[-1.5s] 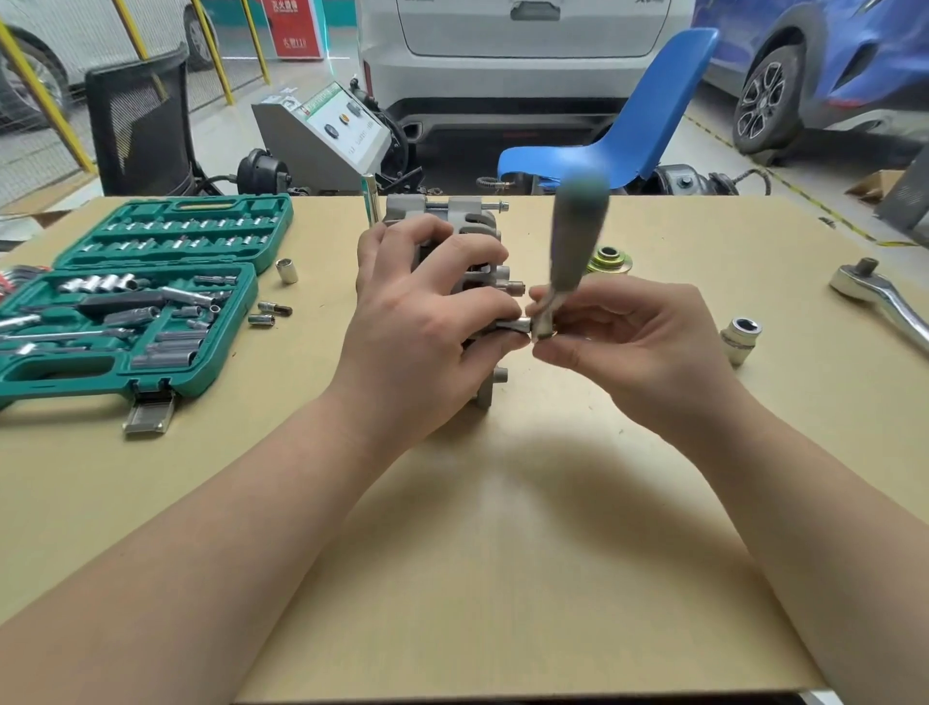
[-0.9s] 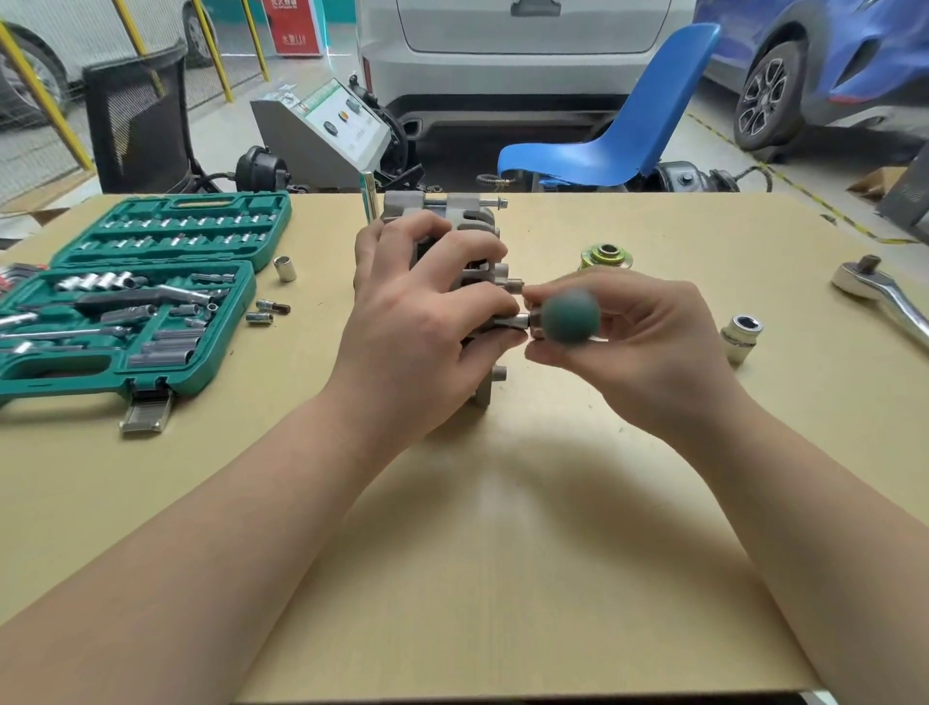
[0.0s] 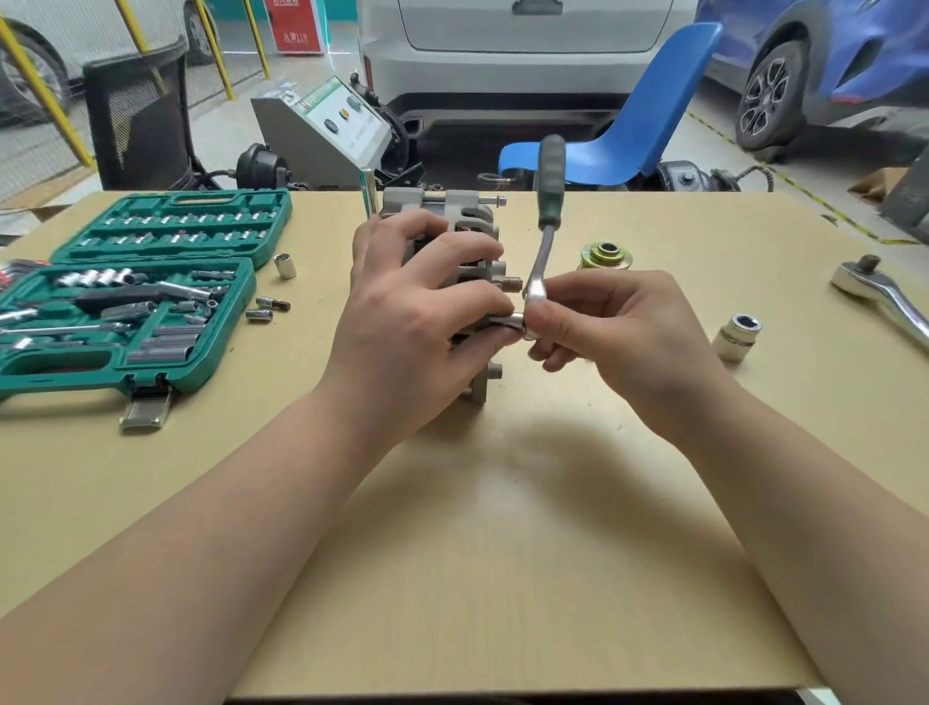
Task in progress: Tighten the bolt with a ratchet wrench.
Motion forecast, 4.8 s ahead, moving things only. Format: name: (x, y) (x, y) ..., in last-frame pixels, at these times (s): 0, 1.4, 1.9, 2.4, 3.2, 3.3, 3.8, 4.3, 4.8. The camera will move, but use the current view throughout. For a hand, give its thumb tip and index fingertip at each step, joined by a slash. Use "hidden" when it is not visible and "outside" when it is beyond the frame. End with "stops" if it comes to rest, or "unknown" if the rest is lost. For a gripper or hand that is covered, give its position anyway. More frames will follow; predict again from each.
ratchet wrench with green and grey handle: (549, 228) (569, 282) (556, 319) (550, 292) (538, 227) (543, 211) (549, 239) (544, 293) (534, 244)
left hand: (510, 313)/(490, 303) (504, 313)/(478, 263) (500, 312)/(478, 264) (498, 313)/(478, 262) (501, 314)/(475, 261) stops
right hand: (525, 311)/(523, 299) (521, 342)/(523, 293) (512, 346)/(516, 293) (522, 345)/(525, 298) (520, 300)/(521, 312) (516, 317)/(520, 306) (512, 330)/(519, 306) (510, 338)/(518, 303) (510, 289)/(511, 318)

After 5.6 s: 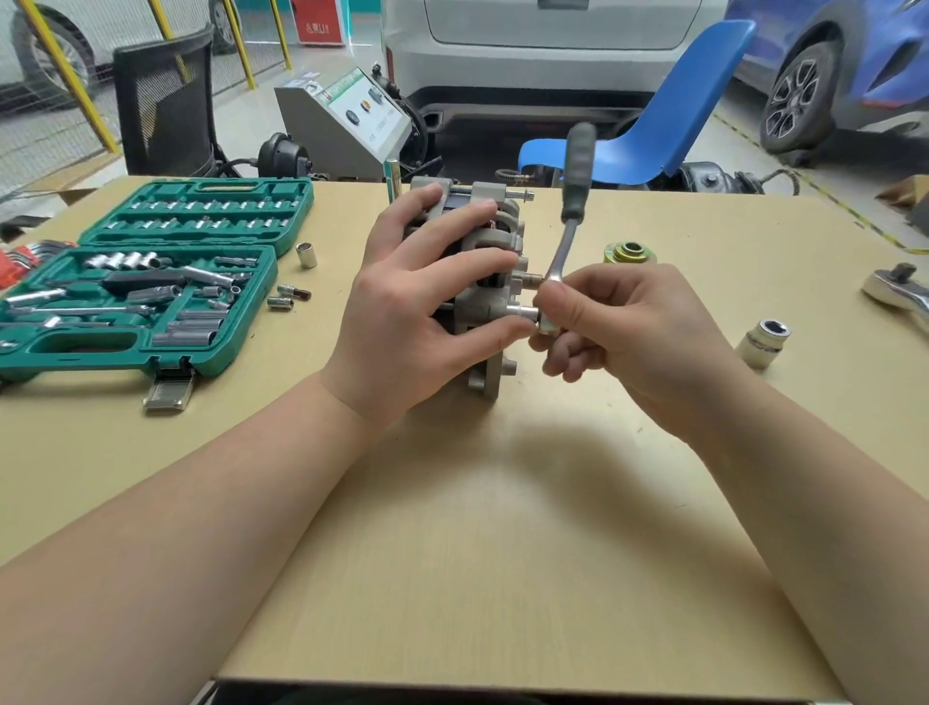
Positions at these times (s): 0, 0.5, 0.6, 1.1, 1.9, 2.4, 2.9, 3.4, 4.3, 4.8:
ratchet wrench with green and grey handle: (572, 222) (578, 226) (572, 212) (570, 208) (550, 286) (589, 346) (567, 224) (570, 359) (560, 230) (554, 423)
left hand: (519, 314)/(497, 258) (519, 316)/(494, 257) (519, 320)/(495, 259) (516, 314)/(494, 258) (520, 318)/(498, 258) (518, 315)/(497, 258) (512, 316)/(497, 260) (527, 331)/(396, 236) (518, 336)/(391, 255) (518, 335)/(393, 254)
right hand: (544, 291)/(537, 314) (532, 328)/(550, 306) (537, 305)/(551, 303) (547, 308)/(546, 293) (541, 276)/(531, 333) (534, 342)/(545, 300) (547, 290)/(540, 318) (539, 343)/(543, 301) (546, 285)/(538, 322) (543, 338)/(541, 307)

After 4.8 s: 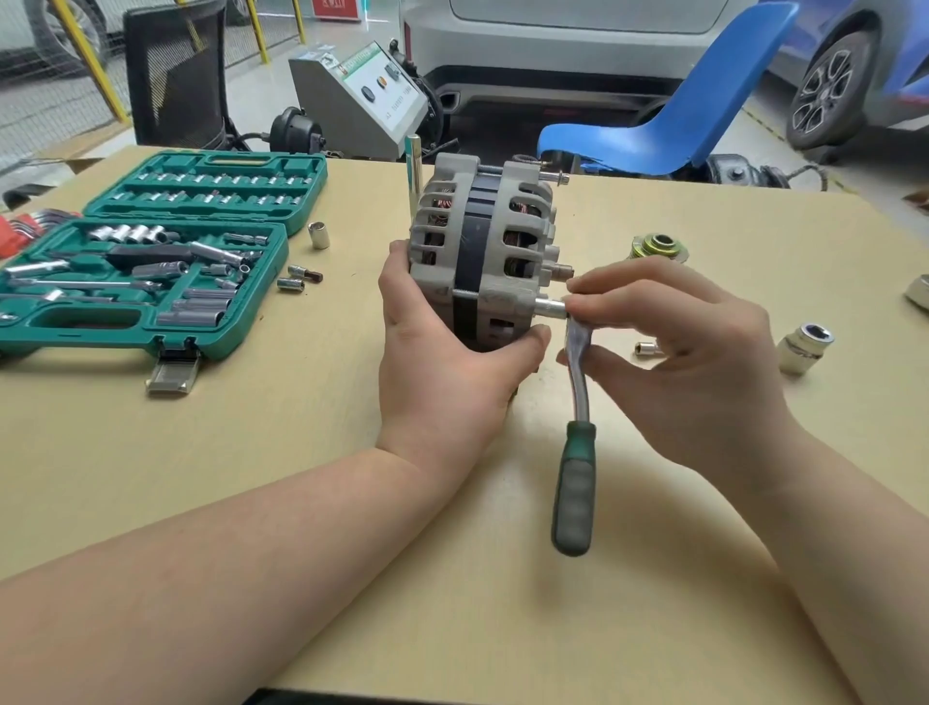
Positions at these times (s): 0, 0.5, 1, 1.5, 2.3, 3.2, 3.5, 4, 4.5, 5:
ratchet wrench with green and grey handle: (581, 426) (626, 208) (613, 200) (578, 420) (608, 197) (580, 387) (612, 194) (622, 225) (559, 408) (615, 194)
left hand: (544, 329)/(413, 236) (549, 327)/(408, 236) (534, 300)/(417, 236) (551, 287)/(428, 232) (556, 288)/(420, 230) (553, 292)/(429, 231) (554, 292)/(426, 229) (545, 291)/(436, 237) (547, 293)/(431, 230) (553, 299)/(426, 224)
right hand: (572, 334)/(573, 300) (567, 307)/(570, 293) (585, 292)/(570, 309) (582, 335)/(584, 282) (576, 284)/(562, 302) (567, 342)/(571, 302) (562, 290)/(562, 302) (576, 297)/(561, 309) (579, 333)/(584, 308) (558, 297)/(565, 315)

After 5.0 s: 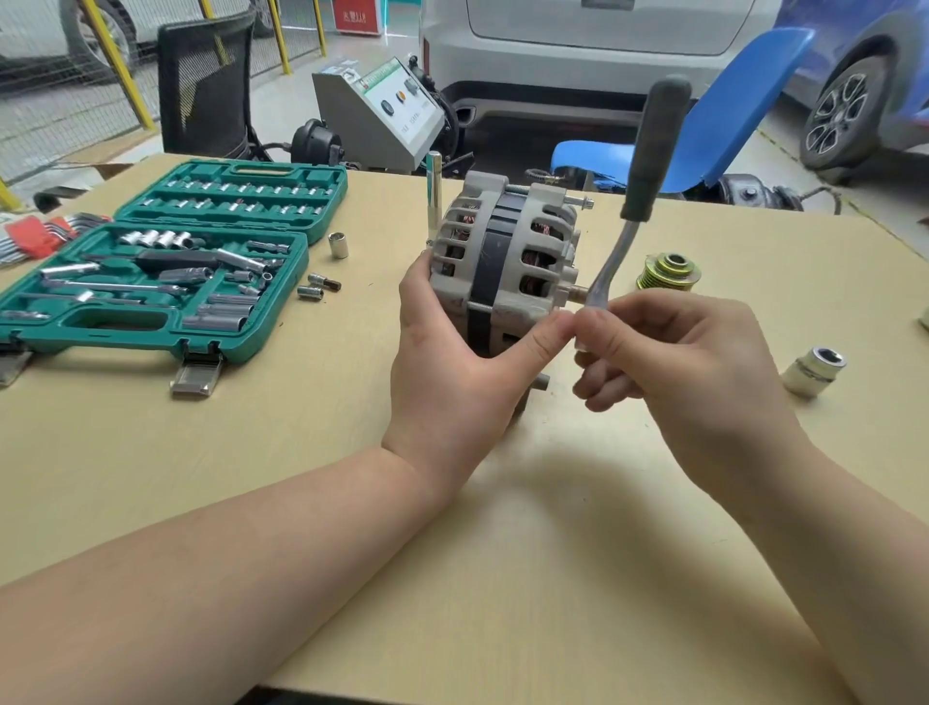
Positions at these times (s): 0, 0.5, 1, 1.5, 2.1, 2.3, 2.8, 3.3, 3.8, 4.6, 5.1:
ratchet wrench with green and grey handle: (634, 219) (653, 235) (611, 351) (619, 253) (611, 412) (575, 428) (664, 258) (573, 438) (630, 220) (601, 376) (615, 245)
left hand: (571, 318)/(448, 241) (561, 309)/(450, 246) (564, 313)/(450, 246) (565, 315)/(457, 243) (561, 312)/(458, 242) (563, 316)/(455, 241) (570, 319)/(452, 242) (560, 305)/(453, 246) stops
right hand: (576, 316)/(581, 334) (580, 337)/(582, 335) (572, 355)/(590, 319) (588, 306)/(572, 337) (566, 372)/(583, 333) (573, 371)/(583, 337) (579, 341)/(580, 343) (579, 355)/(579, 321) (581, 311)/(578, 309) (578, 359)/(596, 314) (591, 298)/(581, 327)

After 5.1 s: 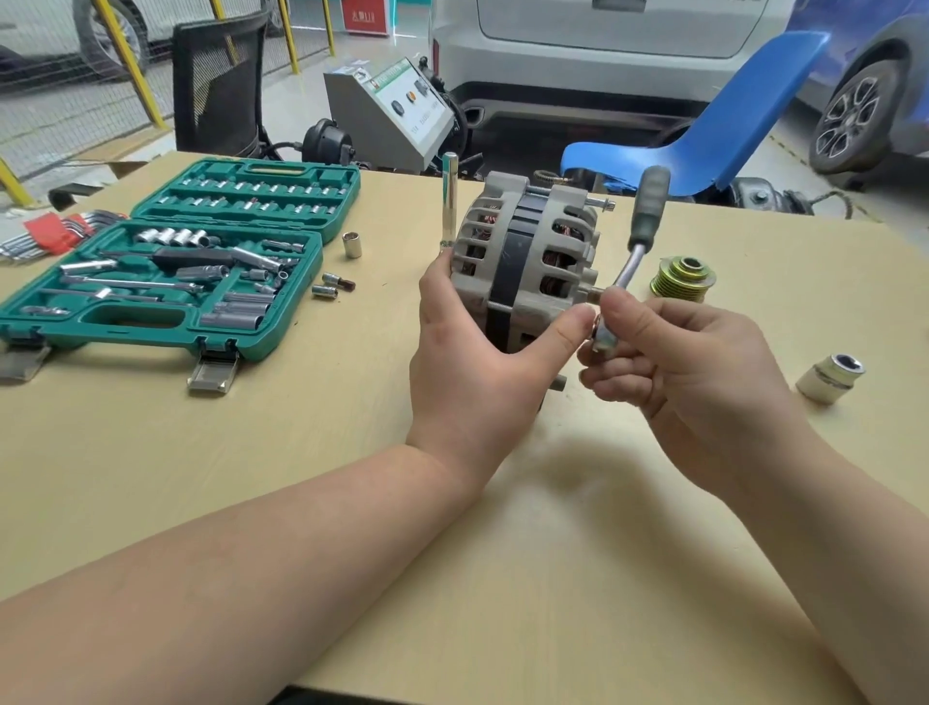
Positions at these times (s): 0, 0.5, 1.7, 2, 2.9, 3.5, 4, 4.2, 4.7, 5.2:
ratchet wrench with green and grey handle: (639, 247) (607, 426) (651, 293) (634, 264) (618, 353) (654, 252) (631, 367) (655, 219) (668, 245) (619, 406)
left hand: (585, 309)/(468, 244) (589, 307)/(470, 244) (587, 308)/(472, 243) (591, 313)/(477, 242) (586, 313)/(470, 246) (584, 308)/(470, 245) (585, 311)/(470, 248) (589, 311)/(466, 245) (581, 303)/(472, 243) (512, 288)/(466, 241)
right hand: (614, 300)/(601, 330) (600, 358)/(607, 329) (592, 345)/(605, 316) (617, 293)/(585, 331) (586, 358)/(612, 319) (615, 313)/(599, 331) (586, 359)/(604, 318) (607, 310)/(600, 313) (600, 325)/(599, 323) (595, 363)/(609, 304)

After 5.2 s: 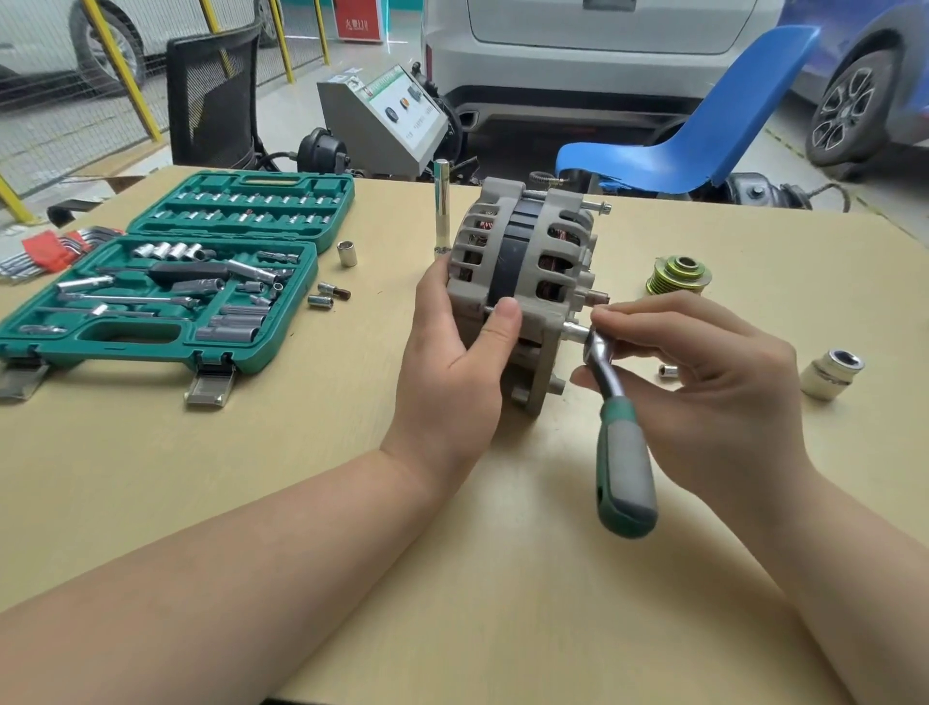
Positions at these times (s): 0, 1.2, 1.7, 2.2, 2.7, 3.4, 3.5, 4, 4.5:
ratchet wrench with green and grey handle: (615, 410) (678, 260) (636, 344) (634, 284) (591, 426) (665, 237) (645, 327) (652, 240) (651, 253)
right hand: (590, 367)/(601, 308) (594, 351)/(602, 321) (588, 362)/(605, 331) (615, 307)/(588, 356) (585, 365)/(597, 319) (593, 335)/(597, 333) (590, 360)/(599, 325) (587, 331)/(604, 324) (599, 317)/(606, 342)

